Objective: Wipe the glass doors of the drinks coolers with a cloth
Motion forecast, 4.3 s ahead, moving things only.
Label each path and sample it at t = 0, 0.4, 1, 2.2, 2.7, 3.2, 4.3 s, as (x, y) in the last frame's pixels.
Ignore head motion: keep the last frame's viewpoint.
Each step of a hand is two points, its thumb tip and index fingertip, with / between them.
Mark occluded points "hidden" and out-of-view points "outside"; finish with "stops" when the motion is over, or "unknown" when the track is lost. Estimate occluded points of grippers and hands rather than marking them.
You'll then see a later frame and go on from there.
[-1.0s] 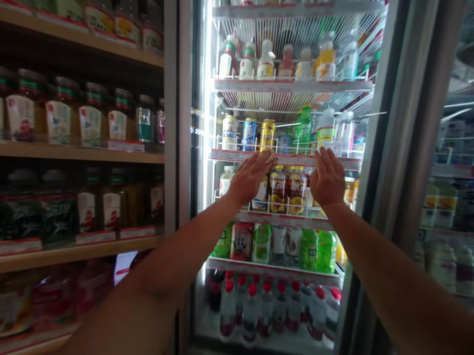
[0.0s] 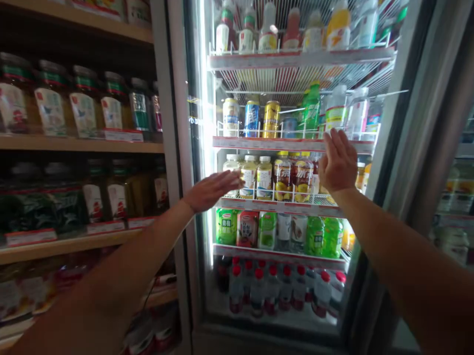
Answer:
small crumpled beige cloth: (236, 182) (226, 163) (265, 160) (272, 170) (288, 158) (305, 145) (350, 167)
left hand: (225, 188)/(243, 185) (225, 183)/(239, 170) (253, 175)/(257, 148) (231, 176)/(230, 157) stops
right hand: (324, 155)/(323, 132) (325, 154)/(325, 133) (318, 153)/(321, 134) (274, 168)/(264, 162) unknown

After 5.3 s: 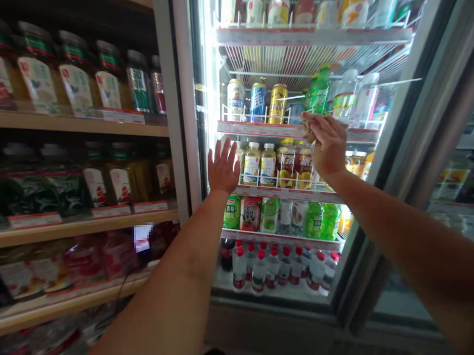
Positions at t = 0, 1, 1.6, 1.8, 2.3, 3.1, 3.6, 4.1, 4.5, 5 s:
small crumpled beige cloth: (311, 127) (274, 148) (286, 131) (278, 163) (308, 151) (357, 156) (357, 137) (329, 123) (303, 124) (280, 126)
right hand: (315, 143)/(306, 122) (267, 151)/(256, 147) (282, 143)/(273, 136) (280, 164)/(270, 159) (308, 158)/(296, 154) (363, 155)/(353, 145) (357, 147)/(348, 134) (331, 130)/(322, 117) (297, 133)/(286, 127) (270, 132)/(260, 131)

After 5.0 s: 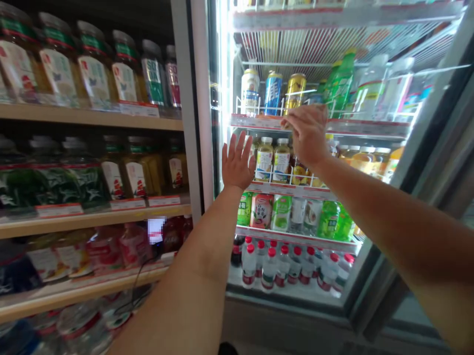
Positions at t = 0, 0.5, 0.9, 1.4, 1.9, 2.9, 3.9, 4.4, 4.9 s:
small crumpled beige cloth: (300, 118) (289, 144) (315, 145) (353, 138) (409, 123) hidden (292, 142) (290, 130) (314, 134)
right hand: (288, 124)/(277, 124) (277, 150)/(268, 148) (302, 148)/(291, 147) (342, 146)/(327, 149) (392, 134)/(371, 132) unknown

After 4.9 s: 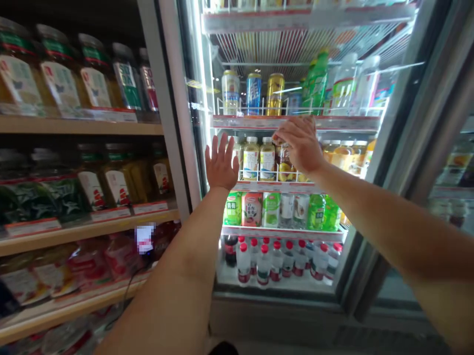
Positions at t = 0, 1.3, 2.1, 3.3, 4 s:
small crumpled beige cloth: (293, 132) (358, 169) (334, 159) (274, 141) (257, 137)
right hand: (280, 143)/(268, 143) (357, 169)/(343, 162) (334, 165)/(319, 157) (266, 148)/(253, 144) (254, 150)/(237, 146)

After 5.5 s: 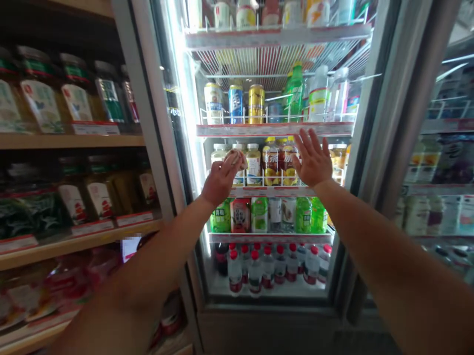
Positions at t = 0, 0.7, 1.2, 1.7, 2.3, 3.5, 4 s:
small crumpled beige cloth: (237, 160) (237, 149) (267, 157) (274, 174) (276, 155) (225, 185) (208, 171)
left hand: (229, 167)/(242, 154) (235, 159)/(243, 144) (256, 158)/(271, 149) (267, 174)/(280, 173) (267, 154)/(281, 149) (216, 183)/(230, 182) (198, 177)/(213, 167)
right hand: (292, 155)/(292, 135) (296, 154)/(292, 136) (300, 152)/(296, 134) (303, 152)/(302, 133) stops

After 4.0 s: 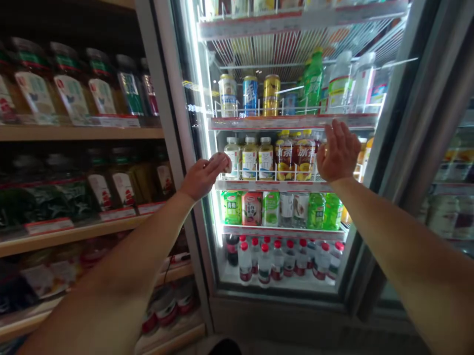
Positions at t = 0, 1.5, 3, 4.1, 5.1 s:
small crumpled beige cloth: (223, 164) (270, 164) (273, 155) (229, 158) (250, 138)
left hand: (214, 169)/(228, 160) (256, 162)/(274, 153) (264, 160)/(281, 155) (225, 170)/(240, 164) (247, 148)/(249, 122)
right hand: (319, 147)/(325, 125) (319, 147)/(323, 125) (321, 147)/(323, 126) (322, 147)/(325, 124) (287, 148)/(281, 138)

